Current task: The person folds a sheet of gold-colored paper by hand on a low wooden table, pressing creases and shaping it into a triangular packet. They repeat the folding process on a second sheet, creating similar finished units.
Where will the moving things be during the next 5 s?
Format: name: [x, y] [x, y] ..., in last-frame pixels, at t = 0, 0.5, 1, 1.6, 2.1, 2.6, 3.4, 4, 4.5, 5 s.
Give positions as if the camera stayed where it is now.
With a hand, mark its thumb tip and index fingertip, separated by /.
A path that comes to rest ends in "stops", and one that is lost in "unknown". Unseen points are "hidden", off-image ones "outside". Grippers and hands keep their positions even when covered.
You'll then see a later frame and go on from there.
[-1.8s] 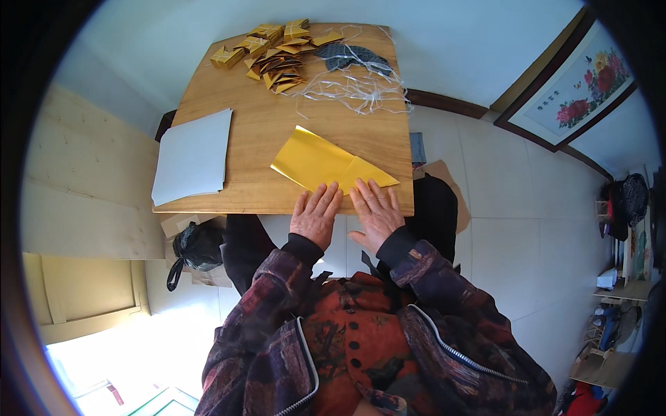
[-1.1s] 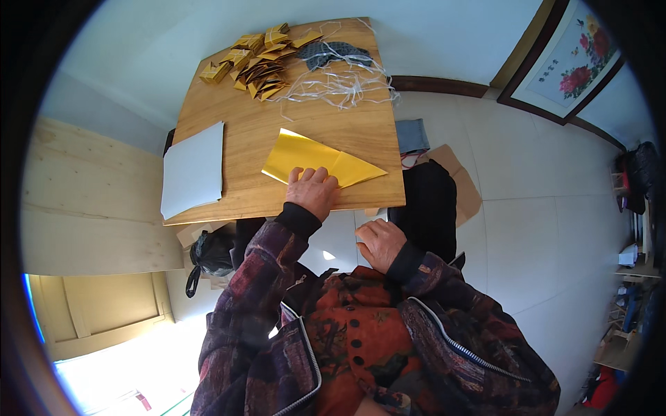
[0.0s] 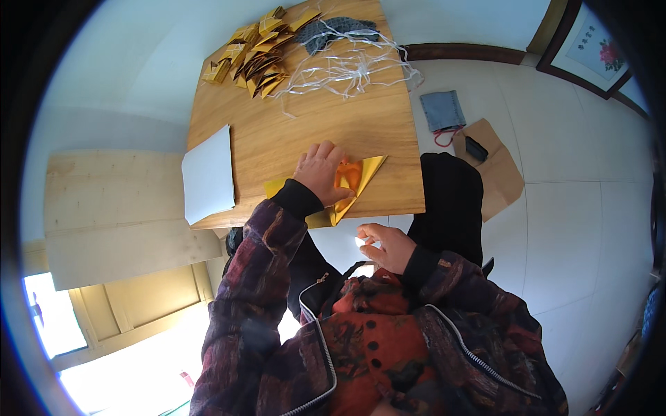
gold paper sheet: [338, 187] [332, 216] [352, 181] [345, 173] [341, 174] [339, 174] [352, 173] stops
left hand: [348, 193]/[342, 162] [333, 187]/[322, 164] [317, 176]/[316, 160] [316, 176]/[320, 160] [322, 184]/[319, 164] [325, 191]/[316, 171] [325, 190]/[317, 171] [343, 211]/[345, 173] [360, 215]/[355, 177] [369, 219]/[356, 171]
right hand: [362, 251]/[360, 233] [347, 226]/[351, 233] [351, 137]/[358, 135] [345, 203]/[333, 179] [355, 195]/[346, 167] [355, 191]/[348, 159] [376, 173]/[382, 135] [401, 217]/[392, 189] [402, 201]/[402, 199] [412, 190]/[406, 180]

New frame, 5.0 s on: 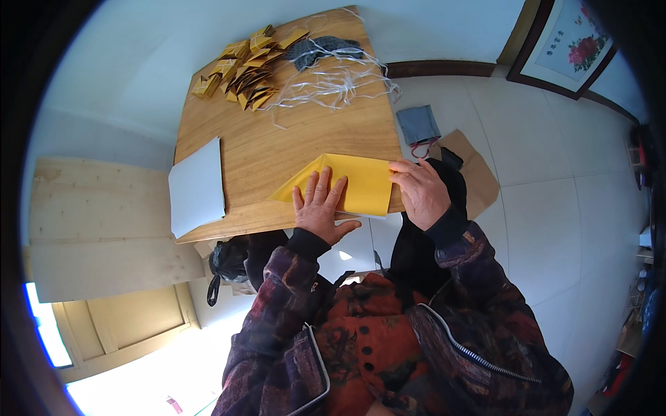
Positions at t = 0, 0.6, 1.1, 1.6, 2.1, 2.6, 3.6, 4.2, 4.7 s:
gold paper sheet: [343, 182] [346, 181] [343, 182] [343, 183] [340, 181] [334, 178] stops
left hand: [356, 224]/[343, 179] [355, 224]/[347, 183] [352, 220]/[350, 203] [356, 226]/[352, 195] [354, 217]/[350, 201] [344, 200]/[341, 199] [339, 193]/[331, 201] stops
right hand: [397, 192]/[391, 183] [390, 200]/[391, 170] [405, 188]/[394, 168] [395, 212]/[394, 171] [381, 211]/[391, 172] [394, 180]/[395, 169] [386, 167]/[398, 165] [363, 192]/[366, 171] [338, 223]/[341, 184]

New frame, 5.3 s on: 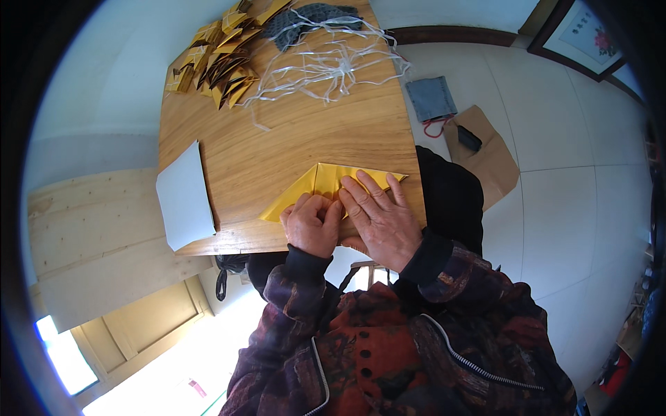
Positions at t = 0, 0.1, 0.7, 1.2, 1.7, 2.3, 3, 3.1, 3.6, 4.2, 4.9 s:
left hand: [339, 204]/[331, 213] [339, 204]/[331, 213] [339, 203]/[331, 211] [341, 213]/[332, 215] [339, 209]/[329, 217] [339, 209]/[330, 219] [340, 211]/[332, 219] [340, 211]/[333, 218] [340, 210]/[332, 217] [333, 207]/[334, 201] [348, 235]/[349, 204]
right hand: [344, 242]/[344, 193] [345, 242]/[345, 192] [345, 238]/[346, 189] [350, 235]/[345, 183] [349, 237]/[342, 189] [349, 240]/[346, 188] [349, 241]/[348, 186] [349, 241]/[348, 186] [345, 238]/[350, 184] [352, 223]/[347, 178] [353, 196]/[360, 157]

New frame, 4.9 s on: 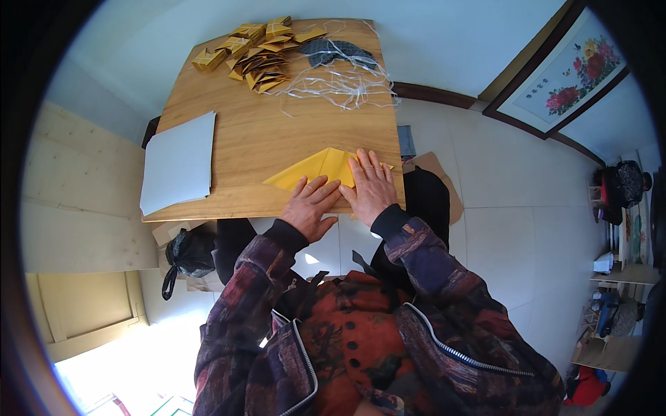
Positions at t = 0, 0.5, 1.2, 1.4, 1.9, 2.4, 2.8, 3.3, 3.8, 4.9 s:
left hand: [332, 220]/[340, 190] [331, 218]/[341, 190] [334, 216]/[337, 186] [329, 199]/[324, 172] [331, 186]/[322, 181] [325, 193]/[320, 185] [334, 193]/[327, 184] [328, 187]/[323, 187] stops
right hand: [342, 188]/[353, 158] [392, 165]/[393, 145] [368, 195]/[367, 180] [347, 212]/[347, 189] [345, 222]/[342, 197] [346, 219]/[342, 201] [349, 217]/[346, 199] [346, 219]/[343, 202] [390, 187]/[389, 174] [390, 180]/[394, 173]

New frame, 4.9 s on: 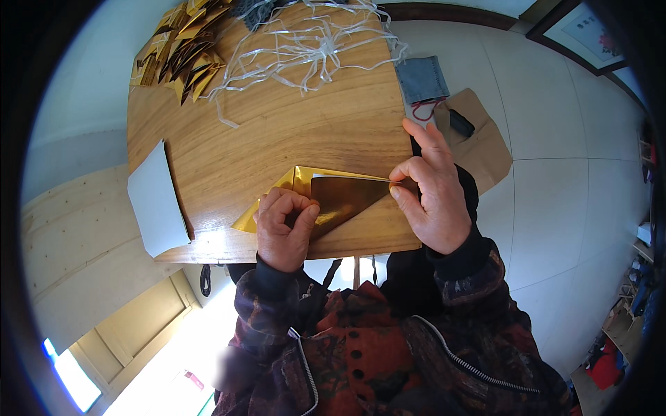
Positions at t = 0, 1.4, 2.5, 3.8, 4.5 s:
gold paper sheet: [315, 198] [317, 197] [319, 197] [319, 182] [317, 178]
left hand: [317, 209]/[309, 213] [314, 205]/[309, 214] [316, 206]/[311, 211] [323, 188]/[317, 193] [319, 202]/[316, 187]
right hand: [402, 187]/[405, 181] [401, 180]/[415, 180] [403, 178]/[414, 175] [386, 189]/[391, 175] [347, 214]/[341, 172]

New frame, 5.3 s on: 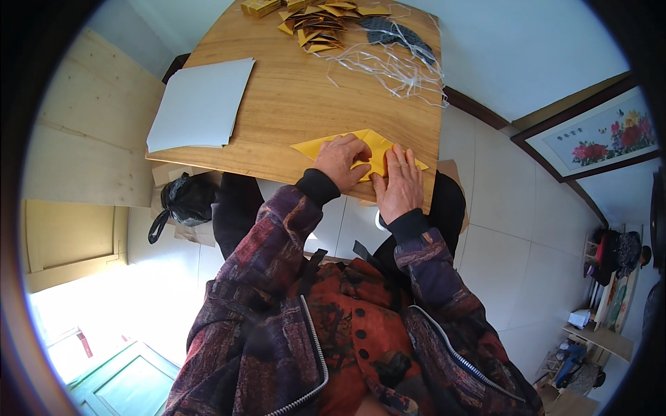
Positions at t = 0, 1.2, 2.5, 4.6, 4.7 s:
gold paper sheet: [366, 152] [363, 150] [362, 151] [359, 143] [356, 142]
left hand: [365, 169]/[365, 159] [352, 162]/[361, 157] [373, 159]/[377, 149] [343, 149]/[346, 144] [343, 153]/[348, 149]
right hand: [374, 176]/[390, 151] [353, 175]/[378, 147] [346, 180]/[368, 155] [394, 163]/[400, 148] [396, 163]/[400, 150]

